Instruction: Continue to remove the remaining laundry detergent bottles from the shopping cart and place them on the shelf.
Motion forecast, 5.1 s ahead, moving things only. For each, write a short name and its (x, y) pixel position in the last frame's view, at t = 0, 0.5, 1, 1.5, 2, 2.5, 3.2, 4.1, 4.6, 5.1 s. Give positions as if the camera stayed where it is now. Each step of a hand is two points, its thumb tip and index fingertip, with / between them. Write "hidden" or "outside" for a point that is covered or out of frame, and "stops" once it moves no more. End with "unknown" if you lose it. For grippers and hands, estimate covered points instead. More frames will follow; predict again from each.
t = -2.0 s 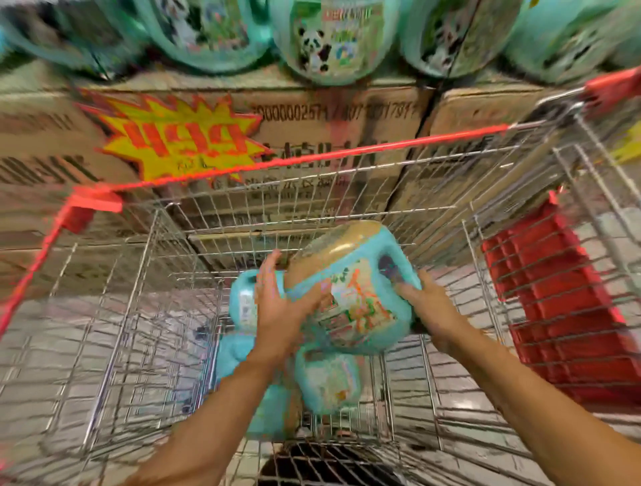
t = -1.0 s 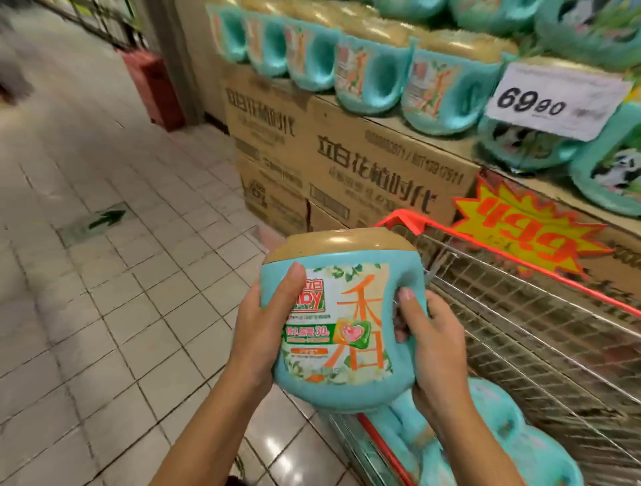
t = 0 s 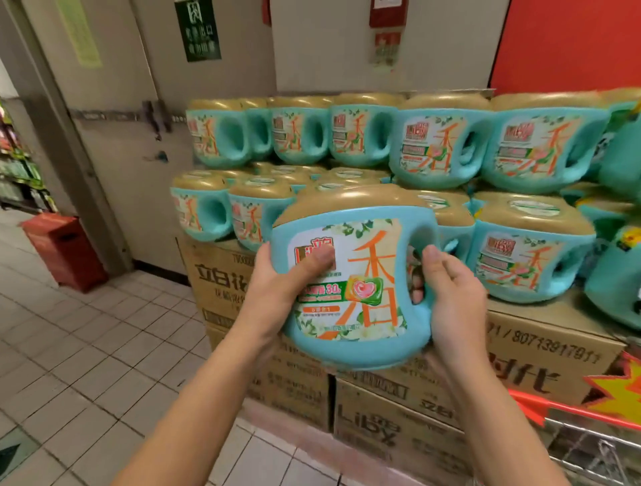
teal detergent bottle with gold lid: (355, 276) (336, 164) (356, 147) (372, 153) (372, 156) (368, 155) (376, 152) (376, 152) hidden hidden
teal detergent bottle with gold lid: (441, 141) (441, 141) (441, 141) (435, 143) (433, 142) (430, 140) (425, 140) (425, 140) hidden hidden
left hand: (328, 262)/(322, 240) (290, 129)/(289, 129) (316, 110)/(309, 106) (331, 120)/(328, 106) (332, 130)/(321, 110) (343, 145)/(318, 109) (318, 136)/(315, 125) (398, 472)/(408, 472) outside outside
right hand: (427, 247)/(414, 271) (328, 137)/(344, 133) (375, 126)/(398, 108) (411, 145)/(474, 119) (411, 148)/(474, 118) (409, 146)/(474, 118) (444, 146)/(461, 129) outside unknown

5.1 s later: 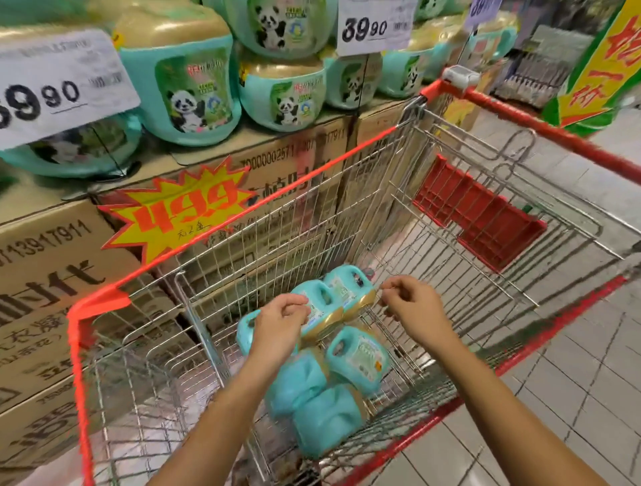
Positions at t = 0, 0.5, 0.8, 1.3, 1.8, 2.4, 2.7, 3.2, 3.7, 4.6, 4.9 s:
teal detergent bottle with gold lid: (360, 358) (360, 358) (360, 358) (356, 353) (364, 321) (365, 235) (384, 222) (364, 222) (339, 292) hidden hidden
left hand: (306, 309)/(310, 301) (344, 314)/(343, 309) (351, 339)/(342, 338) (360, 348)/(337, 340) (359, 314)/(346, 319) (386, 235)/(341, 225) (391, 219)/(340, 212) (382, 223)/(330, 217) (359, 309)/(281, 309) unknown
right hand: (387, 291)/(380, 291) (383, 300)/(383, 299) (375, 334)/(382, 330) (369, 359)/(368, 359) (374, 313)/(369, 314) (392, 230)/(381, 221) (420, 205)/(370, 219) (396, 217)/(384, 192) (372, 246)/(339, 250) unknown

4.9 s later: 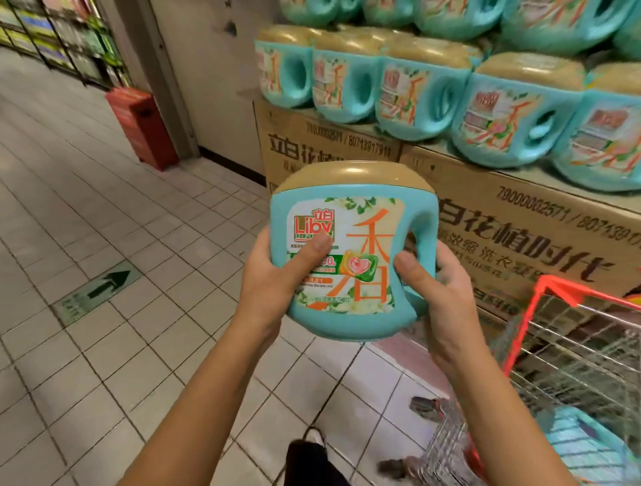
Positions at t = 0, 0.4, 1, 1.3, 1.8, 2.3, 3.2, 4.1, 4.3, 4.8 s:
teal detergent bottle with gold lid: (353, 251) (355, 87) outside outside outside outside outside outside outside hidden
left hand: (325, 244)/(310, 229) (338, 84)/(331, 82) outside outside outside outside outside (320, 143)/(326, 139) (311, 216)/(316, 215) (366, 344)/(373, 348)
right hand: (395, 262)/(396, 240) (387, 102)/(396, 93) outside outside outside (375, 0)/outside (374, 1)/outside (360, 194)/(354, 186) (331, 288)/(327, 281) outside

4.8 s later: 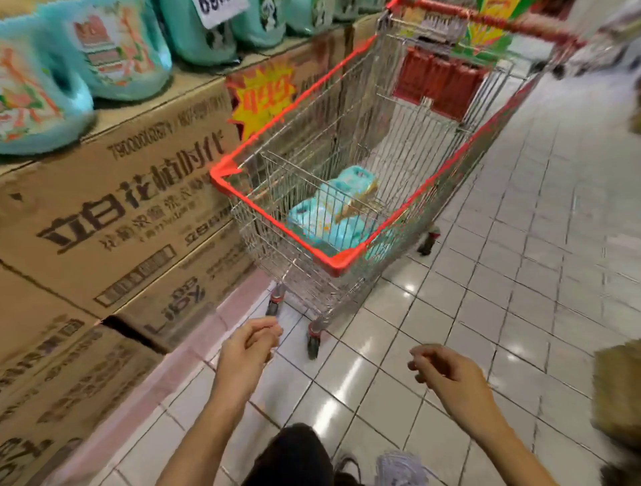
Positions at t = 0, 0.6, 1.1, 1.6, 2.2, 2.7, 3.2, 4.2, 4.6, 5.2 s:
teal detergent bottle with gold lid: (356, 184) (356, 184) (356, 184) (356, 184) (355, 183) (369, 172) (373, 136) (392, 109) (404, 115) (399, 109)
teal detergent bottle with gold lid: (335, 199) (335, 199) (335, 199) (335, 199) (335, 199) (340, 196) (348, 161) hidden hidden hidden
left hand: (274, 330)/(280, 323) (337, 151)/(341, 142) (355, 136)/(353, 134) (350, 184)/(348, 186) (347, 201)/(339, 201) (354, 196)/(334, 203) (343, 148)/(354, 148) (375, 85)/(367, 102) (389, 91)/(384, 108) (406, 86)/(374, 99)
right hand: (415, 361)/(408, 358) (446, 136)/(443, 127) (405, 117)/(402, 117) (377, 166)/(377, 165) (357, 182)/(366, 175) (368, 161)/(373, 162) (381, 113)/(386, 114) (403, 77)/(394, 86) (409, 90)/(410, 92) (408, 83)/(401, 74)

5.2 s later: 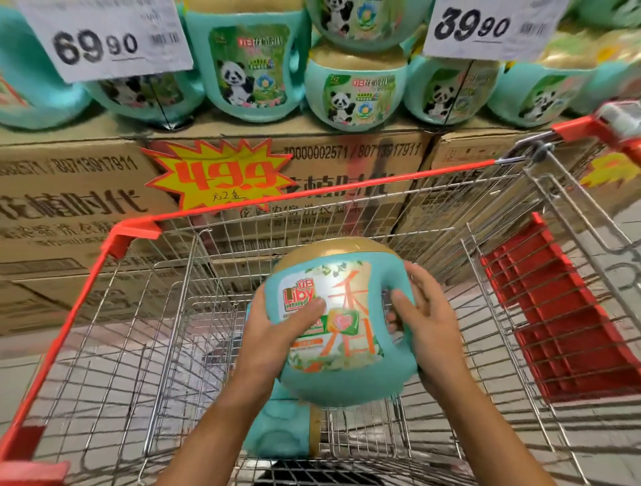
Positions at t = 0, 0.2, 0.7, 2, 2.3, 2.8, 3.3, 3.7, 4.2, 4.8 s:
teal detergent bottle with gold lid: (340, 323) (311, 346) outside hidden hidden hidden hidden hidden hidden hidden
left hand: (320, 312)/(299, 278) (282, 332)/(253, 294) outside unknown
right hand: (393, 291)/(396, 267) (372, 286)/(364, 291) (76, 383)/(97, 400) unknown

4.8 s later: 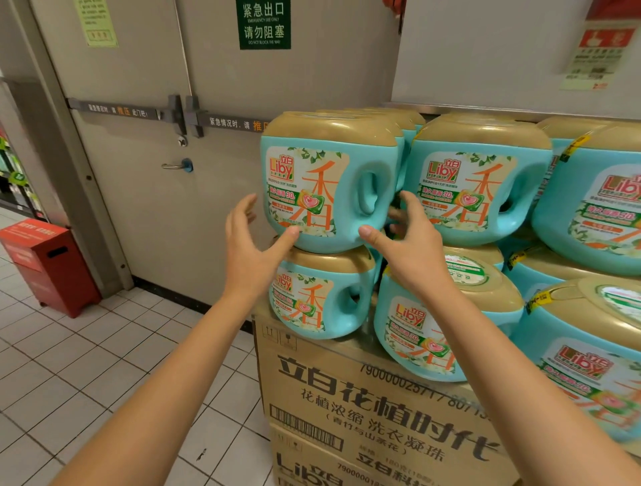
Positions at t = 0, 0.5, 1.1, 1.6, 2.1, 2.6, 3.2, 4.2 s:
left hand: (297, 229)/(263, 198) (391, 388)/(397, 380) outside unknown
right hand: (360, 226)/(396, 191) (581, 465)/(566, 452) unknown

